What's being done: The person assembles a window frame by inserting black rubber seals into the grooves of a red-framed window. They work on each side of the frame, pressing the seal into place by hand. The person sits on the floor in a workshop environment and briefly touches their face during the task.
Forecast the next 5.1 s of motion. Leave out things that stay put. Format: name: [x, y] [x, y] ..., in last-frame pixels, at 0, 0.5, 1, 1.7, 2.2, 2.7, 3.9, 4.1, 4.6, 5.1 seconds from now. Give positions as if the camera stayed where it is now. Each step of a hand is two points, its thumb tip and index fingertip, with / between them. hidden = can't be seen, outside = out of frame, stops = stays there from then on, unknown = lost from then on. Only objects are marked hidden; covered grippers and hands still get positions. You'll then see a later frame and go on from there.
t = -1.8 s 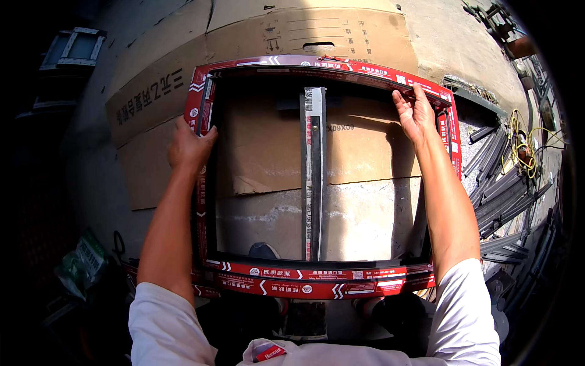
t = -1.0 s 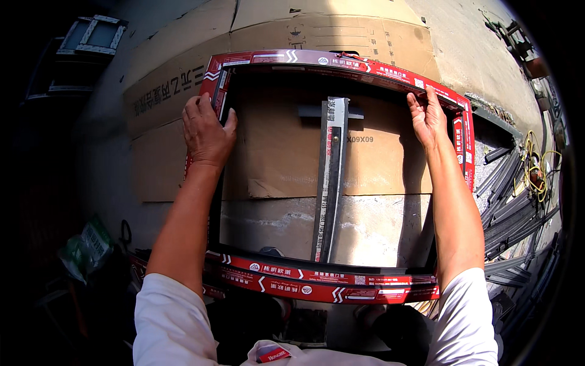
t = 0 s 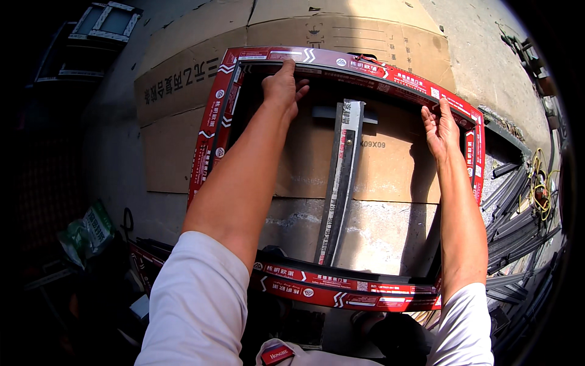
red window frame: [338, 174] [343, 175] [349, 177] [350, 176] [349, 175] [356, 171] [354, 173] [357, 174] [361, 174] [356, 176]
left hand: [291, 57]/[296, 66] [286, 57]/[291, 65] [279, 55]/[287, 63] [281, 57]/[287, 75] [359, 73]/[346, 50] [355, 75]/[347, 52] [362, 79]/[345, 58] stops
right hand: [441, 97]/[435, 102] [437, 96]/[429, 99] [437, 93]/[425, 98] [434, 92]/[422, 97] [434, 92]/[422, 99] [433, 91]/[421, 99] [433, 93]/[422, 104] [434, 93]/[424, 106] [437, 93]/[426, 104] [451, 99]/[439, 107]

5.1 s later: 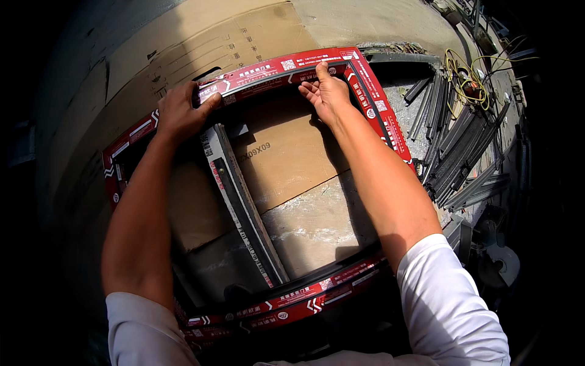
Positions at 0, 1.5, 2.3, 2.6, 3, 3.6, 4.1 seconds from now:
red window frame: [261, 188] [251, 193] [248, 195] [250, 192] [249, 194] [247, 194] [257, 204]
left hand: [217, 97]/[197, 87] [168, 120]/[153, 108] [158, 134]/[147, 111] [155, 129]/[146, 109] [150, 134]/[141, 114] [132, 156]/[110, 146] [138, 164]/[114, 150]
right hand: [319, 58]/[312, 73] [252, 82]/[258, 58] [252, 82]/[256, 60] [254, 81]/[258, 59] [253, 82]/[257, 59] [252, 83]/[256, 59] [278, 104]/[280, 72]

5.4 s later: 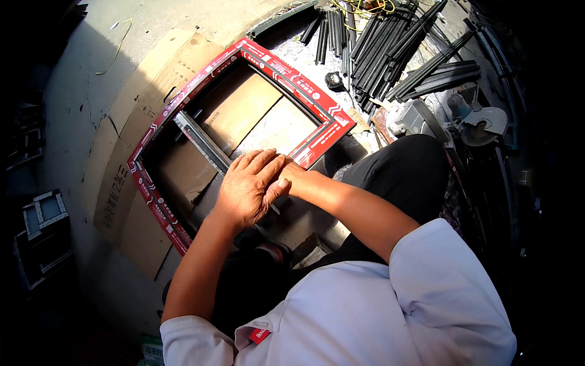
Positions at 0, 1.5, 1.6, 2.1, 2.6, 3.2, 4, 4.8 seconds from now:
red window frame: [236, 139] [204, 140] [202, 140] [178, 149] [166, 147] [164, 146] [165, 151] [171, 153]
metal support bar with feet: [218, 157] [218, 157] [218, 157] [218, 157] [218, 157] [233, 163] [244, 159] [239, 172]
left hand: [285, 188]/[276, 158] [229, 203]/[213, 193] [226, 203]/[211, 192] [207, 211]/[191, 200] [191, 197]/[176, 191] [182, 200]/[169, 192] [181, 200]/[168, 191] [186, 203]/[172, 191]
right hand: [247, 179]/[249, 169] [285, 130]/[279, 131] [284, 127]/[278, 127] [254, 124]/[251, 122] [239, 123]/[236, 125] [248, 186]/[249, 165] [275, 145]/[257, 139] [264, 161]/[242, 155]

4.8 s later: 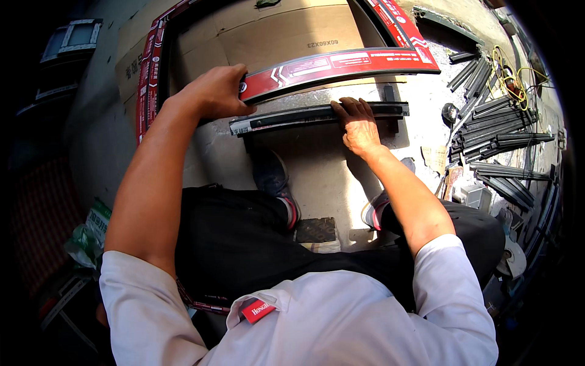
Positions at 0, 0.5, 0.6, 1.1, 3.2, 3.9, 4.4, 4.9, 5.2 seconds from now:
red window frame: [274, 44] [290, 43] [292, 41] [297, 42] [314, 56] [328, 52] [316, 58] stops
left hand: [249, 108]/[240, 83] [251, 113]/[243, 87] [251, 113]/[244, 88] [254, 113]/[248, 91] [276, 138]/[273, 113] [339, 103]/[306, 89] [335, 119]/[324, 102] [339, 131]/[326, 115] [337, 134]/[330, 116]
right hand: [349, 124]/[334, 103] [328, 121]/[321, 106] [316, 110]/[309, 91] [333, 80]/[324, 65] [362, 124]/[356, 97] [374, 125]/[382, 104] [308, 144]/[312, 111] [348, 128]/[351, 105] [254, 211]/[252, 128]

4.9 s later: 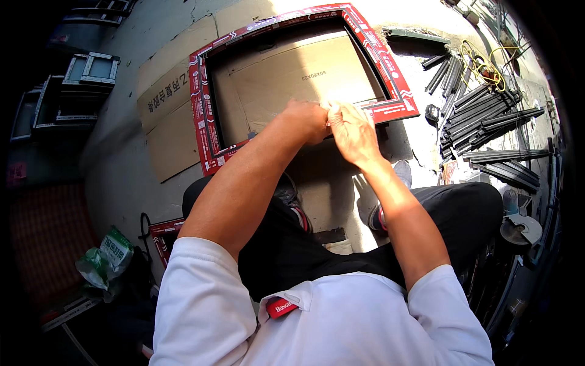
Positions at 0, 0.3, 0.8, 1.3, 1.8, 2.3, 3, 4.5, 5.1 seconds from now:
red window frame: [297, 78] [301, 81] [309, 89] [305, 83] [291, 89] [309, 84] [323, 80] [302, 87] [293, 94]
left hand: [328, 136]/[316, 128] [327, 139]/[320, 129] [432, 196]/[435, 153] [337, 107]/[322, 110] [338, 147]/[330, 131] [338, 140]/[335, 119] [346, 138]/[351, 113] [397, 193]/[402, 182] [387, 184]/[389, 172]
right hand: [326, 119]/[328, 107] [263, 156]/[260, 109] [345, 106]/[351, 101] [347, 129]/[351, 123] [358, 112]/[366, 105] [379, 137]/[385, 124] [376, 137]/[378, 130] [381, 118]/[379, 102] [357, 172]/[340, 123]

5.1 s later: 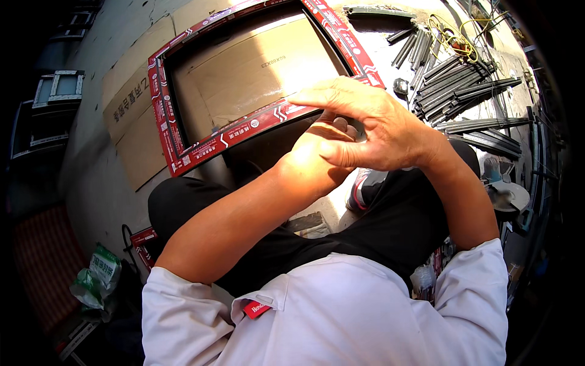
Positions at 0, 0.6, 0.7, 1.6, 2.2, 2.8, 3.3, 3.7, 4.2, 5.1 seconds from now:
red window frame: [256, 75] [256, 75] [256, 75] [256, 75] [254, 71] [230, 73] [230, 73] [230, 73] [230, 73] [277, 69]
left hand: [360, 162]/[361, 149] [342, 164]/[348, 156] [342, 159]/[350, 149] [355, 166]/[366, 152] [345, 164]/[339, 145] [327, 127]/[315, 106] [302, 99]/[289, 81] [233, 59]/[214, 47] [210, 59]/[195, 49] [209, 67]/[202, 59]
right hand: [320, 151]/[299, 100] [315, 108]/[318, 109] [309, 140]/[304, 122] [305, 172]/[290, 149] [345, 112]/[351, 104] [352, 120]/[351, 102] [348, 122]/[346, 104] [353, 119]/[349, 101] [350, 118]/[346, 99] [340, 121]/[340, 106]

